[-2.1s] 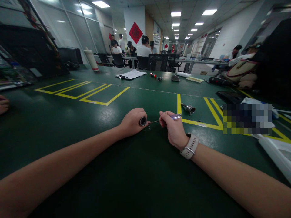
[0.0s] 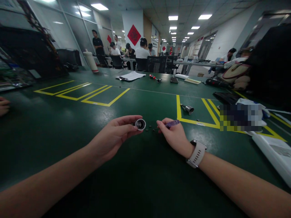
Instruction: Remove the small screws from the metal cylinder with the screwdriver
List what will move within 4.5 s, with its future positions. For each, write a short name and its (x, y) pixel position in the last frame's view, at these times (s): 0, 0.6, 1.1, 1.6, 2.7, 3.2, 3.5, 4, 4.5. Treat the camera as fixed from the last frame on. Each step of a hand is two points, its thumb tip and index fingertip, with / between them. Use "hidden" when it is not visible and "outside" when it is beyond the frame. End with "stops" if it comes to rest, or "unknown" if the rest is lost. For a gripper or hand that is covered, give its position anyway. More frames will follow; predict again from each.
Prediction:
metal cylinder: (140, 125) (141, 127) (140, 130) (140, 132) (140, 133) (138, 122) (137, 118) (139, 122) (139, 125)
purple-handled screwdriver: (169, 125) (167, 149) (160, 162) (159, 166) (157, 167) (170, 126) (167, 124) (169, 125) (169, 150)
left hand: (138, 128)/(142, 118) (142, 130)/(143, 121) (144, 132)/(143, 124) (144, 132)/(144, 126) (145, 132)/(145, 127) (141, 126)/(139, 116) (136, 116)/(140, 115) (141, 126)/(141, 116) (144, 127)/(143, 119)
right hand: (158, 121)/(160, 130) (151, 142)/(148, 145) (146, 148)/(143, 151) (144, 150)/(145, 153) (143, 151)/(143, 154) (158, 122)/(156, 128) (160, 121)/(157, 126) (161, 125)/(159, 132) (158, 142)/(151, 143)

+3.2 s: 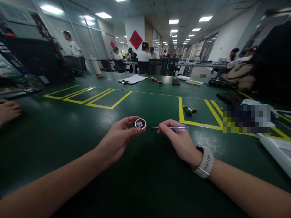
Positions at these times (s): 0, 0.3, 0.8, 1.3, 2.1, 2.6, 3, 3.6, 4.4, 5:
metal cylinder: (140, 124) (139, 121) (141, 125) (142, 127) (143, 133) (141, 126) (138, 117) (141, 124) (144, 135) (143, 137)
purple-handled screwdriver: (172, 128) (169, 126) (171, 127) (171, 153) (164, 163) (175, 137) (167, 130) (167, 139) (166, 168) (166, 174)
left hand: (143, 128)/(141, 119) (138, 119)/(142, 118) (143, 128)/(143, 118) (146, 130)/(145, 121) (146, 132)/(148, 126) (145, 129)/(143, 121) (138, 121)/(141, 115) (142, 126)/(142, 118) (148, 134)/(148, 128) (147, 135)/(148, 131)
right hand: (160, 125)/(159, 131) (162, 123)/(159, 128) (163, 127)/(161, 135) (161, 145)/(153, 145) (153, 150)/(146, 151) (162, 132)/(156, 138) (159, 128)/(156, 134) (160, 134)/(159, 144) (154, 154)/(148, 158) (153, 156)/(148, 162)

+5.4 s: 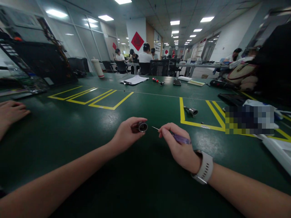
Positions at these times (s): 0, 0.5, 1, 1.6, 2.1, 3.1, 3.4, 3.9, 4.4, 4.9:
metal cylinder: (141, 127) (146, 115) (147, 119) (149, 124) stops
purple-handled screwdriver: (174, 136) (172, 127) (167, 125) (168, 131) (166, 127) (168, 132) (166, 127) (166, 128) (166, 130) (166, 128)
left hand: (148, 134)/(148, 121) (153, 117)/(147, 115) (153, 120)/(148, 122) (155, 123)/(151, 126) (154, 125)/(151, 126) (151, 125)/(151, 127) stops
right hand: (163, 130)/(160, 136) (164, 123)/(163, 126) (166, 123)/(160, 123) (162, 128)/(158, 132) (167, 123)/(163, 128) (162, 129)/(157, 133) (167, 124)/(164, 127) (166, 125)/(162, 130) (163, 127)/(158, 132) (165, 125)/(160, 130)

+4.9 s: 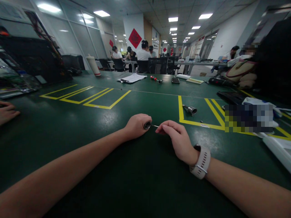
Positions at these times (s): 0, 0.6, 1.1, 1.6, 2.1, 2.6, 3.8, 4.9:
right hand: (162, 126)/(157, 131) (167, 125)/(163, 129) (167, 125)/(165, 131) (165, 125)/(161, 133) (160, 127)/(156, 133) (162, 126)/(157, 132) (167, 124)/(164, 129) (165, 123)/(161, 129)

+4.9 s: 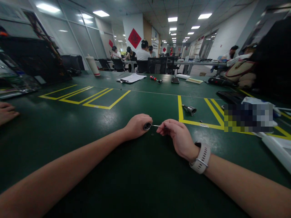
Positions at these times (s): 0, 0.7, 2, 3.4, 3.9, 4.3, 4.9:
metal cylinder: (147, 126) (148, 125) (145, 119) (152, 137) (156, 152) (156, 154) (159, 159)
purple-handled screwdriver: (165, 128) (167, 128) (183, 114) (212, 183) outside outside outside
small metal ring nut: hidden hidden (172, 199) (172, 199) (172, 199) (172, 199) (173, 189)
left hand: (149, 125)/(149, 128) (148, 125)/(148, 126) (149, 120)/(145, 121) (159, 144)/(158, 130) (161, 157)/(160, 141) (161, 159)/(161, 144) (164, 168)/(165, 150)
right hand: (165, 123)/(161, 129) (169, 123)/(167, 130) (175, 113)/(175, 113) (205, 171)/(192, 177) (199, 216)/outside (198, 201)/outside outside

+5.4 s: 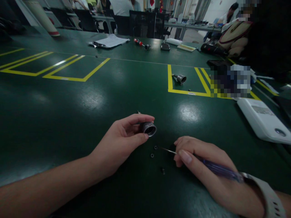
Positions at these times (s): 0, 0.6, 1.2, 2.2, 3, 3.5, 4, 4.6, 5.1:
metal cylinder: (148, 128) (149, 130) (149, 130) (150, 133) (151, 133) (152, 132) (153, 131) (150, 125) (151, 126)
purple-handled screwdriver: (202, 163) (197, 153) (190, 187) (184, 196) (182, 184) (185, 185) (186, 176) (192, 137) (182, 175)
small metal ring nut: (156, 148) (158, 158) (154, 139) hidden hidden hidden hidden hidden hidden
left hand: (153, 136)/(155, 121) (153, 136)/(156, 121) (154, 138)/(156, 122) (155, 135)/(159, 126) (155, 136)/(160, 125) (155, 137)/(160, 123) (158, 139)/(160, 122) (155, 130)/(151, 117) (154, 130)/(152, 118)
right hand: (181, 154)/(180, 170) (171, 145)/(178, 170) (173, 174)/(166, 180) (162, 172)/(163, 179) (165, 165)/(162, 171) (166, 168)/(160, 176) (168, 160)/(162, 167) (180, 133)/(171, 136) (165, 161)/(157, 163)

